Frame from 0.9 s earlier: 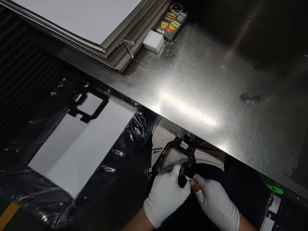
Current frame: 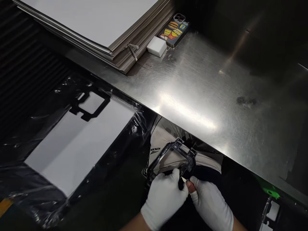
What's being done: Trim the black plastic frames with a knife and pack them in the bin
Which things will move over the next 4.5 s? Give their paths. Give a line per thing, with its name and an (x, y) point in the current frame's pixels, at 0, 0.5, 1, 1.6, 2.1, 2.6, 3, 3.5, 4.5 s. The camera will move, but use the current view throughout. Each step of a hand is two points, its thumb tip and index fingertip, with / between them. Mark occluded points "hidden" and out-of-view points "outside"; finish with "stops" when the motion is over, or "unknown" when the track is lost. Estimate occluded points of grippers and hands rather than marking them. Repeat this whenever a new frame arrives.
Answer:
black plastic frame: (171, 164) (168, 165) (172, 165) (173, 165) (173, 164) (164, 158) (161, 158) (162, 158) (165, 163)
slim metal utility knife: (187, 182) (192, 180) (184, 180) (182, 175) (183, 172) (199, 164) (228, 131) (234, 127) (234, 127)
left hand: (179, 179)/(177, 180) (180, 175)/(175, 180) (180, 182)/(174, 184) (184, 188)/(179, 182) (180, 185)/(178, 179) (169, 180)/(171, 169) (168, 179)/(171, 166) (170, 181)/(171, 167) (180, 191)/(177, 176)
right hand: (187, 181)/(188, 194) (192, 180)/(191, 192) (183, 180)/(183, 190) (179, 176)/(176, 182) (181, 172)/(179, 179) (194, 168)/(189, 164) (223, 132)/(226, 120) (189, 157)/(185, 155) (171, 166)/(164, 165)

